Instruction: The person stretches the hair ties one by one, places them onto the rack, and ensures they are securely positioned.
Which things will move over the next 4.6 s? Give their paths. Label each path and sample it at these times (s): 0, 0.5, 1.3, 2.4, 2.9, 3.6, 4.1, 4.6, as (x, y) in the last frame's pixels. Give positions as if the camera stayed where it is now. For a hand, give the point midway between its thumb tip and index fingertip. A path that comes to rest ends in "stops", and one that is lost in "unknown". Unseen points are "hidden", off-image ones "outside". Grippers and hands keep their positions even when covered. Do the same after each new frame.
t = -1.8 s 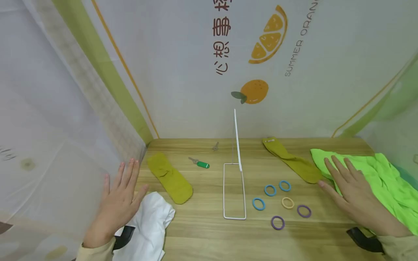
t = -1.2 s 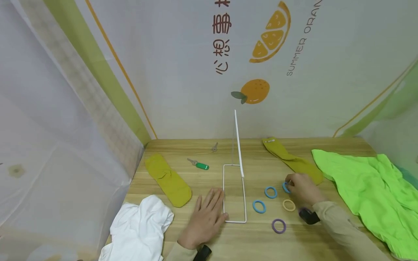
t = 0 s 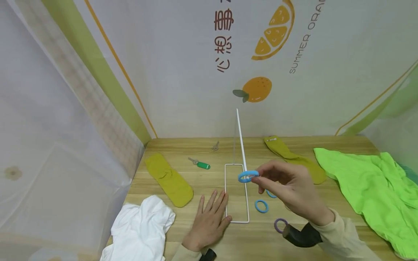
blue hair tie: (248, 176) (245, 160) (240, 133) (239, 129) stops
blue hair tie: (261, 206) (261, 206) (261, 206) (262, 206) (260, 206) (256, 188) (248, 176) (243, 155)
right hand: (256, 182) (250, 167) (243, 139) (266, 204) (264, 206) (260, 187) (254, 174) (247, 156)

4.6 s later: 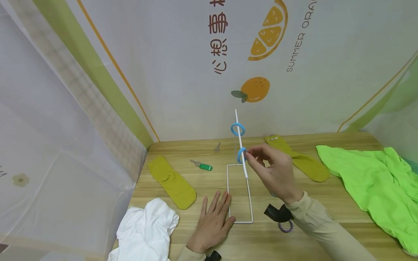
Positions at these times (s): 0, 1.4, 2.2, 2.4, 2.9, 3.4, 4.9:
blue hair tie: (242, 155) (239, 131) stops
blue hair tie: (276, 190) (276, 190) (277, 192) (269, 185) (255, 175) (242, 162) (238, 132)
right hand: (246, 156) (261, 151) (279, 191) (273, 183) (259, 172) (249, 165) (260, 154)

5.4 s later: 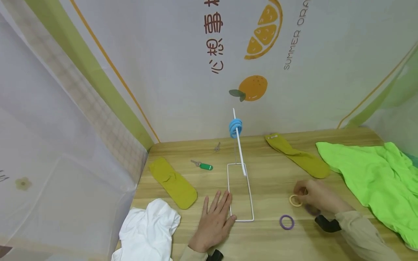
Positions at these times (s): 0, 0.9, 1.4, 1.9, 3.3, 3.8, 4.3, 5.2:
beige hair tie: (296, 200) (264, 179) (242, 169) (236, 135) (236, 129) stops
purple hair tie: (287, 222) (287, 222) (287, 222) (287, 222) (287, 222) (287, 223) (283, 219) (251, 179)
right hand: (295, 198) (268, 179) (250, 170) (243, 143) (285, 210) (288, 221) (284, 216) (258, 177)

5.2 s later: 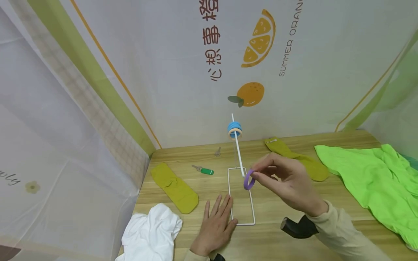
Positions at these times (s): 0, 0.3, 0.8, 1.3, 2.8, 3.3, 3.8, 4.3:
purple hair tie: (250, 180) (240, 169) (236, 151) (235, 137) stops
purple hair tie: hidden hidden hidden hidden (314, 211) (313, 209) (278, 190) (252, 182)
right hand: (255, 176) (247, 168) (242, 153) (241, 142) (320, 211) (316, 206) (283, 187) (261, 178)

